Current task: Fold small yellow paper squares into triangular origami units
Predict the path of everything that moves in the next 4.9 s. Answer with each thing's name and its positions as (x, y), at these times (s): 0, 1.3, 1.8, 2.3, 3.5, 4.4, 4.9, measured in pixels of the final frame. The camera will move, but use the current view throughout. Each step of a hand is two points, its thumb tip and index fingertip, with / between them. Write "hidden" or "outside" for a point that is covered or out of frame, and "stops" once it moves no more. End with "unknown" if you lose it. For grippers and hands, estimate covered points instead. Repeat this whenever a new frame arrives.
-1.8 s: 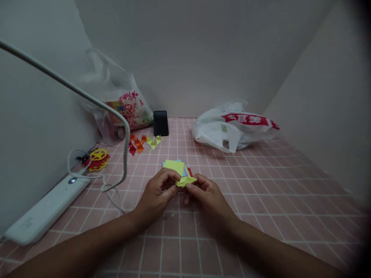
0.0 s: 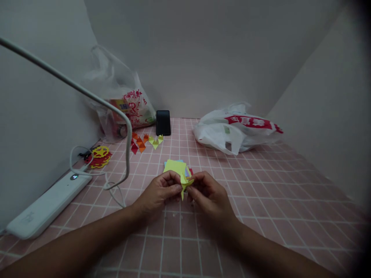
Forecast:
right hand: (187, 188)/(188, 185) (190, 188)/(190, 191) (193, 189)/(186, 193) (191, 190)/(185, 192) (185, 186)/(190, 182) (192, 188)/(189, 191) (186, 186)/(191, 192)

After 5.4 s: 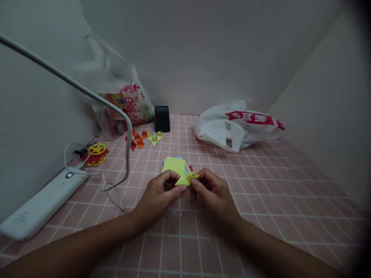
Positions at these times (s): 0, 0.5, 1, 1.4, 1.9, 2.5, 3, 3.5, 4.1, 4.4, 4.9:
left hand: (187, 187)/(183, 185) (183, 185)/(181, 188) (183, 186)/(181, 187) (181, 183)/(180, 188) (180, 184)/(178, 189) (182, 185)/(177, 189) (182, 183)/(171, 178) (183, 185)/(174, 178) (181, 177)/(178, 174) (186, 182)/(182, 183) (180, 183)/(179, 179)
right hand: (190, 179)/(195, 186) (190, 181)/(192, 188) (189, 182)/(192, 181) (189, 182)/(193, 184) (189, 182)/(193, 187) (187, 183)/(191, 186) (184, 185)/(188, 187) (187, 180)/(190, 182) (189, 179)/(191, 184) (191, 179)/(194, 184) (193, 175)/(196, 182)

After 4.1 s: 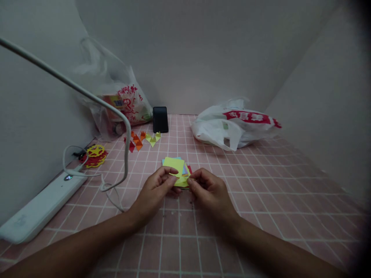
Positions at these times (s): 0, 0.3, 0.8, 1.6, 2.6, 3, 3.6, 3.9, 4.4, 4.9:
partly folded yellow origami paper: (182, 180) (185, 180) (184, 180) (181, 181) (184, 194) (183, 194) (179, 196) stops
left hand: (179, 176)/(177, 174) (185, 182)/(180, 182) (179, 183)/(178, 179) (176, 178)/(172, 172) (185, 182)/(180, 187) stops
right hand: (187, 179)/(190, 184) (189, 178)/(192, 184) (191, 175)/(195, 182) (185, 182)/(189, 187) (183, 185)/(185, 190) (182, 184)/(183, 191) (181, 184)/(184, 192) stops

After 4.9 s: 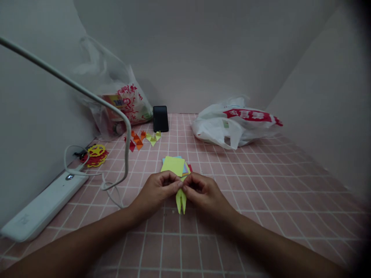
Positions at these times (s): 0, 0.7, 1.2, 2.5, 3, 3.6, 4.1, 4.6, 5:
partly folded yellow origami paper: (181, 196) (178, 195) (182, 187) (182, 190) (181, 193) (185, 181) (182, 180) (185, 186) (182, 189)
left hand: (185, 183)/(181, 187) (182, 181)/(179, 187) (184, 182)/(181, 183) (185, 185)/(184, 189) (184, 187)/(182, 191) (188, 188)/(179, 178) (179, 180)/(177, 175) (182, 179)/(178, 177) (184, 180)/(179, 181)
right hand: (182, 186)/(184, 192) (181, 187)/(184, 193) (185, 181)/(189, 185) (185, 181)/(188, 188) (183, 184)/(186, 190) (190, 175)/(195, 181) (184, 183)/(189, 184) (186, 179)/(189, 184) (182, 183)/(187, 187)

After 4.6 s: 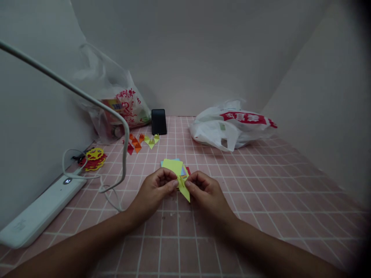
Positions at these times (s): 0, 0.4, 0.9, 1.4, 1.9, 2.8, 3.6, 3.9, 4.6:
partly folded yellow origami paper: (183, 188) (180, 191) (178, 193) (178, 194) (177, 194) (178, 197) stops
left hand: (180, 182)/(176, 179) (181, 183)/(177, 184) (181, 184)/(178, 186) (184, 185)/(179, 188) (182, 186)/(178, 189) (183, 190)/(179, 191) stops
right hand: (184, 181)/(187, 186) (180, 186)/(185, 190) (181, 184)/(182, 191) (181, 184)/(184, 193) (180, 185)/(183, 193) (181, 188)/(187, 199) (181, 182)/(183, 198) (180, 186)/(182, 195) (181, 189)/(184, 195)

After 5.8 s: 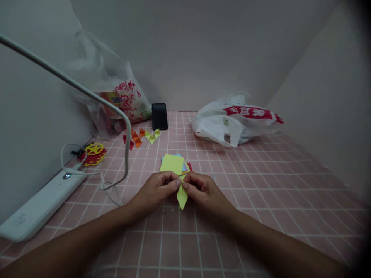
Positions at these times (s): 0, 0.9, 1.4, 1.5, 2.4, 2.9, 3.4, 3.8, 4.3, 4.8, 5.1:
right hand: (181, 184)/(186, 192) (180, 183)/(187, 192) (180, 184)/(184, 192) (179, 185)/(183, 192) (182, 181)/(185, 188) (182, 180)/(185, 189) (182, 180)/(184, 187) (182, 181)/(185, 189) (182, 183)/(183, 190) (180, 182)/(185, 190) (186, 175)/(189, 187)

